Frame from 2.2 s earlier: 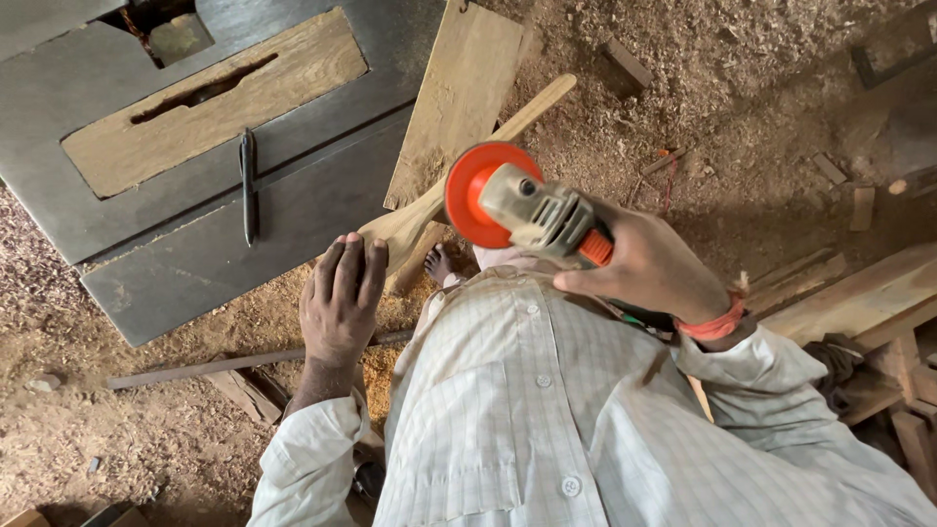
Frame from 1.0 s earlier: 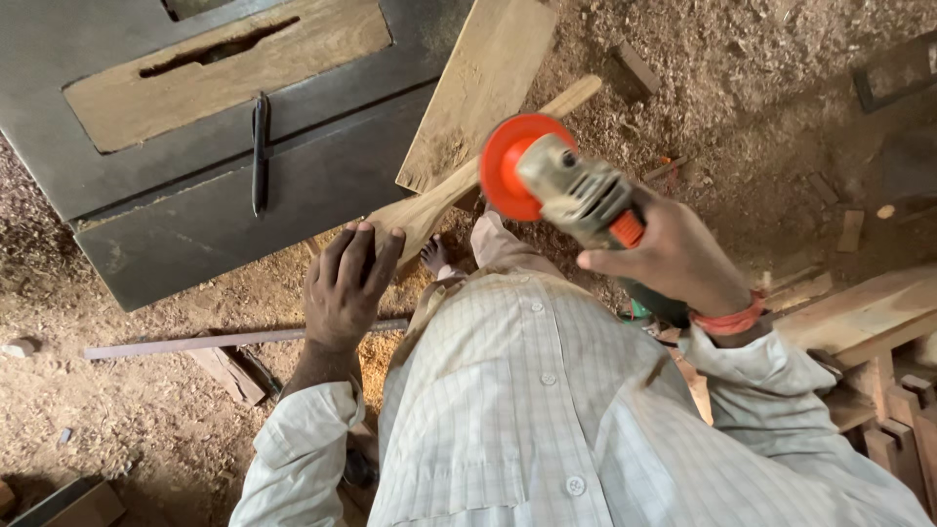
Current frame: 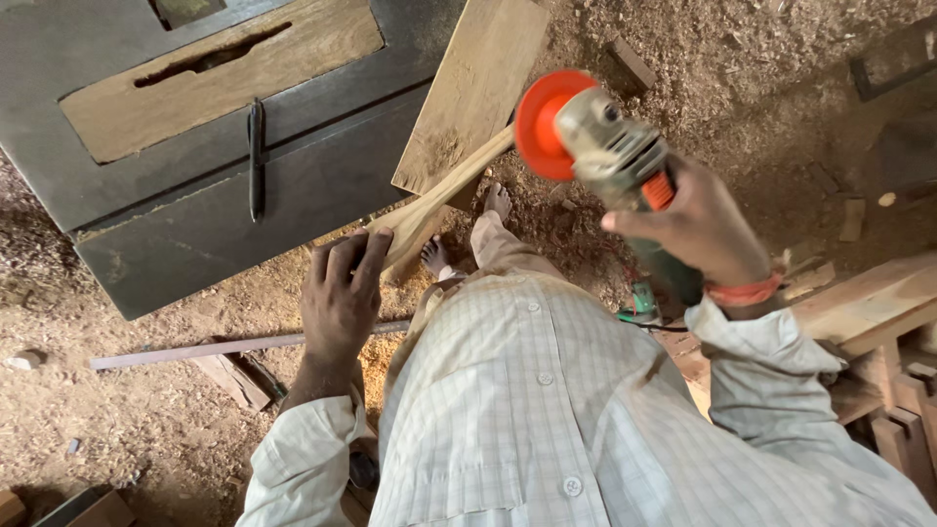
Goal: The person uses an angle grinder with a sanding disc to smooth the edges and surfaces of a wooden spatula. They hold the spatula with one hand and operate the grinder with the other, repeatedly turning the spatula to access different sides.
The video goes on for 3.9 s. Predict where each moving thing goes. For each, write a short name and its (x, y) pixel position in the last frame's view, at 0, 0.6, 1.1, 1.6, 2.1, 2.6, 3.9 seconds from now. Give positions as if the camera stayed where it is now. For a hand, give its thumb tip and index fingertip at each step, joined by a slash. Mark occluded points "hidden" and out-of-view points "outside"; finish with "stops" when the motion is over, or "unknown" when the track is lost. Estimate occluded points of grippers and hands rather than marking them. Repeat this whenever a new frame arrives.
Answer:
angle grinder with orange disc: (622, 161) (558, 204) (673, 103) (613, 169) (601, 184) (570, 195) (548, 189)
wooden spatula: (461, 176) (441, 188) (428, 149) (436, 167) (430, 164) (436, 173) (432, 183)
left hand: (371, 258)/(385, 230) (372, 254)/(371, 228) (375, 254)/(367, 234) (364, 244)/(362, 216) (405, 269)/(356, 213) (395, 267)/(370, 242) (391, 267)/(374, 260)
right hand: (605, 219)/(612, 179) (558, 267)/(562, 181) (653, 161)/(655, 123) (610, 231)/(604, 165) (595, 241)/(592, 183) (562, 257)/(560, 206) (555, 248)/(553, 167)

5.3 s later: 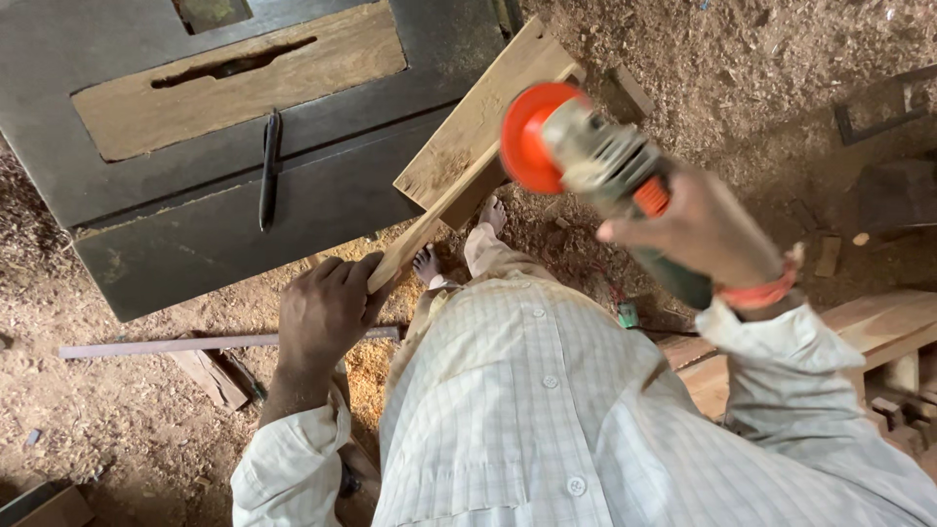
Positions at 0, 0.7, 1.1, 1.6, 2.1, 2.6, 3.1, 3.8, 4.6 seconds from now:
angle grinder with orange disc: (612, 165) (659, 139) (567, 223) (627, 169) (548, 237) (669, 133) (546, 231) (633, 132) (636, 130)
wooden spatula: (467, 179) (469, 187) (449, 200) (461, 188) (435, 225) (460, 197) (423, 227) (447, 197) (459, 193)
left hand: (391, 279)/(375, 260) (392, 285)/(377, 265) (387, 280)/(373, 262) (393, 280)/(378, 270) (387, 279)/(372, 277) (394, 285)/(375, 295) (386, 282)/(382, 306) (379, 280)/(379, 306) (397, 284)/(377, 296)
right hand: (602, 232)/(609, 196) (642, 196)/(649, 152) (573, 284)/(573, 203) (614, 230)/(621, 185) (563, 297)/(559, 205) (649, 191)/(663, 149) (559, 295)/(552, 192) (614, 202)/(625, 167) (624, 191)/(635, 145)

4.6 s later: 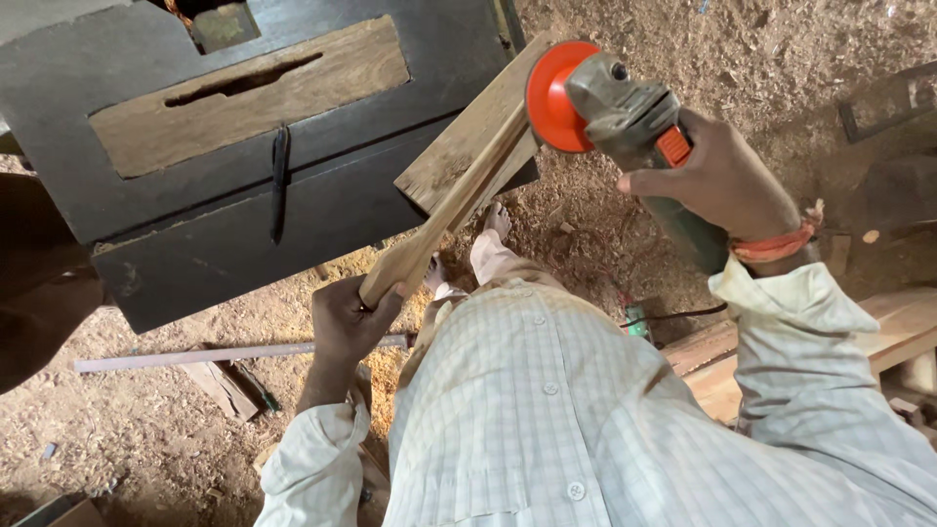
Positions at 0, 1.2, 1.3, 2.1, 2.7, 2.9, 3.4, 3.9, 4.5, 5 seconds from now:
angle grinder with orange disc: (635, 123) (561, 224) (550, 233) (574, 199) (646, 153) (632, 190) (579, 215) (627, 191) (645, 162) (704, 203)
wooden spatula: (460, 193) (438, 205) (427, 217) (434, 200) (441, 192) (432, 194) (436, 200) (437, 202) (437, 201) (472, 154)
left hand: (401, 286)/(382, 299) (364, 273)/(378, 301) (360, 273)/(377, 297) (339, 273)/(353, 283) (340, 269)/(350, 298) (336, 270)/(348, 294) (335, 276)/(346, 301) (337, 279)/(348, 302) (333, 281)/(348, 302) (395, 226)/(384, 234)
right hand: (625, 186)/(635, 138) (568, 286)/(567, 185) (558, 292)/(554, 188) (579, 260)/(579, 184) (632, 210)/(644, 170) (621, 251)/(628, 193) (575, 274)/(587, 169) (615, 248)/(628, 190) (626, 221)/(638, 176) (678, 240)/(689, 203)

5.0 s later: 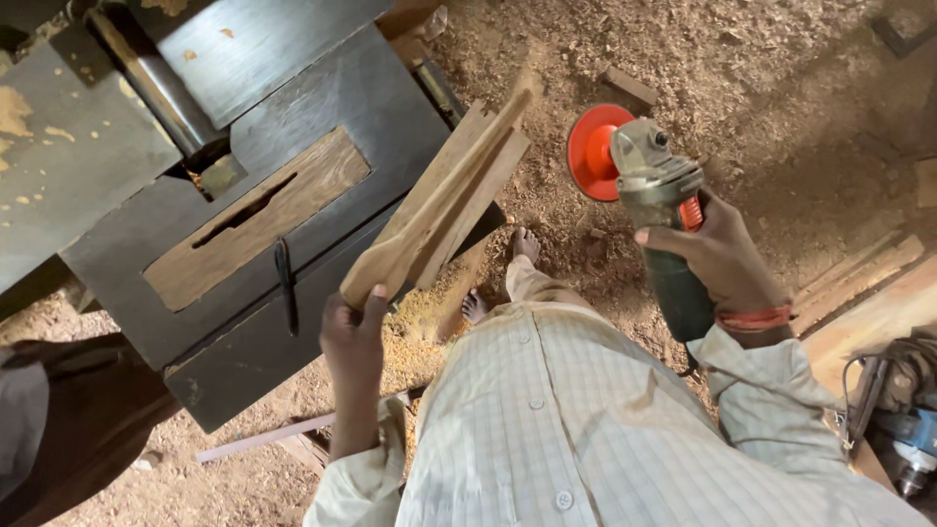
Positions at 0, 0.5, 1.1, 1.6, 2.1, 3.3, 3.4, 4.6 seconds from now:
angle grinder with orange disc: (660, 193) (607, 227) (562, 221) (553, 230) (614, 172) (655, 217) (664, 222) (638, 208)
wooden spatula: (433, 206) (434, 221) (433, 235) (433, 239) (439, 237) (432, 223) (431, 219) (429, 236)
left hand: (378, 289)/(374, 297) (367, 298)/(363, 281) (354, 307)/(359, 297) (353, 305)/(355, 295) (355, 304)/(355, 294) (366, 281)/(340, 257) (373, 271)/(330, 250) (495, 207)/(477, 187)
right hand: (643, 236)/(649, 196) (602, 278)/(609, 210) (571, 277)/(571, 190) (569, 284)/(558, 208) (614, 229)/(617, 197) (655, 250)/(646, 217) (665, 251)/(648, 227) (658, 229)/(620, 225)

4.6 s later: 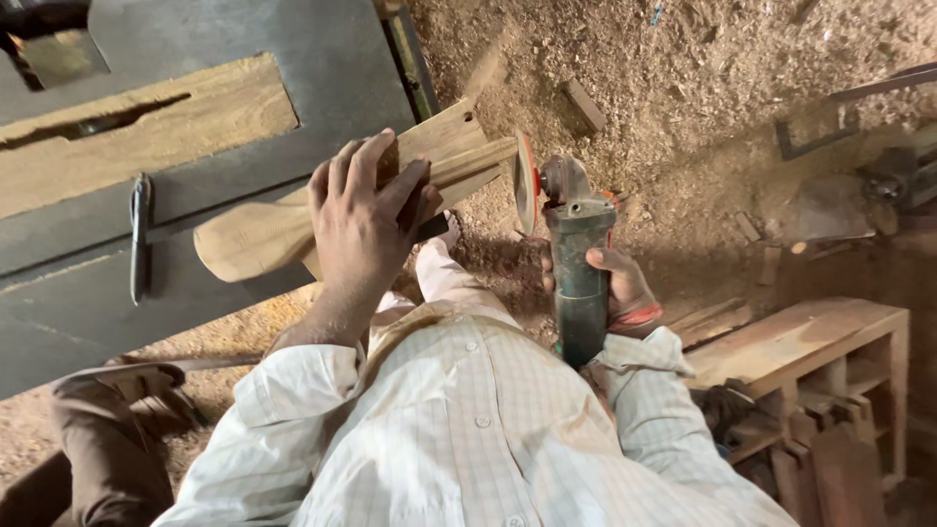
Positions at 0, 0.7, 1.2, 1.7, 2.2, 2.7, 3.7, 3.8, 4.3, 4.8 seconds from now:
angle grinder with orange disc: (578, 227) (605, 224) (599, 252) (482, 260) (452, 258) (564, 199) (486, 260) (513, 242) (616, 174) (452, 269)
wooden spatula: (351, 208) (329, 186) (358, 187) (364, 194) (358, 223) (387, 210) (381, 206) (381, 208) (388, 213) (359, 232)
left hand: (435, 193)/(421, 165) (432, 202)/(423, 172) (398, 180)/(390, 137) (282, 266)/(247, 168) (301, 293)/(273, 229) (308, 296)/(278, 235) (308, 299)/(276, 238) stops
right hand: (593, 254)/(557, 239) (620, 249)/(576, 235) (582, 293)/(589, 251) (476, 322)/(506, 208) (456, 315)/(473, 205) (548, 255)/(563, 195) (491, 322)/(498, 215) (511, 301)/(529, 198) (590, 227)/(606, 181) (468, 329)/(470, 217)

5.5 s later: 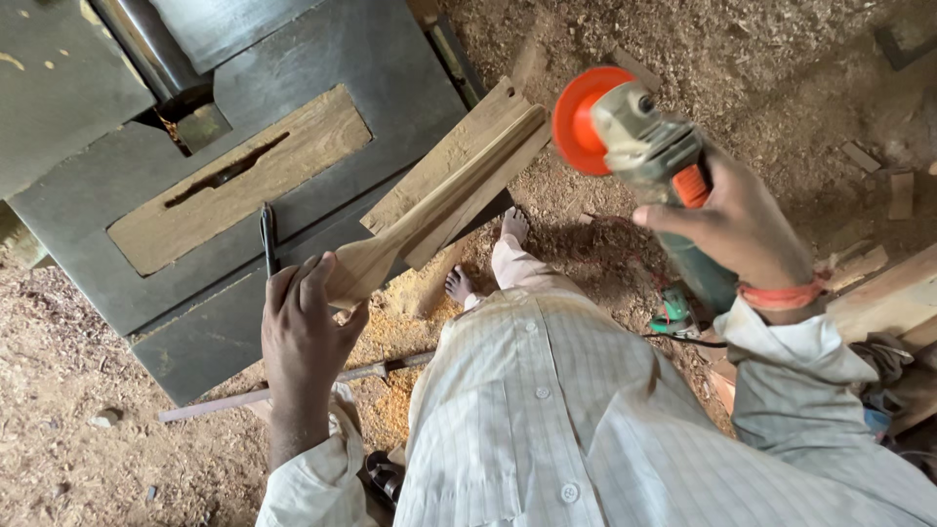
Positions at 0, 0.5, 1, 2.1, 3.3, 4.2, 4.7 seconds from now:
angle grinder with orange disc: (657, 158) (526, 228) (676, 163) (565, 177) (533, 223) (524, 243) (467, 269)
wooden spatula: (422, 214) (417, 216) (422, 214) (411, 204) (415, 211) (400, 217) (408, 217)
left hand: (362, 296)/(328, 257) (356, 296)/(325, 258) (358, 295)/(321, 258) (353, 286)/(338, 285) (345, 293)/(342, 261) stops
right hand: (640, 216)/(647, 160) (538, 288)/(539, 186) (651, 213)/(667, 160) (568, 240)/(564, 155) (547, 283)/(536, 176) (540, 308)/(510, 217) (495, 327)/(454, 218)

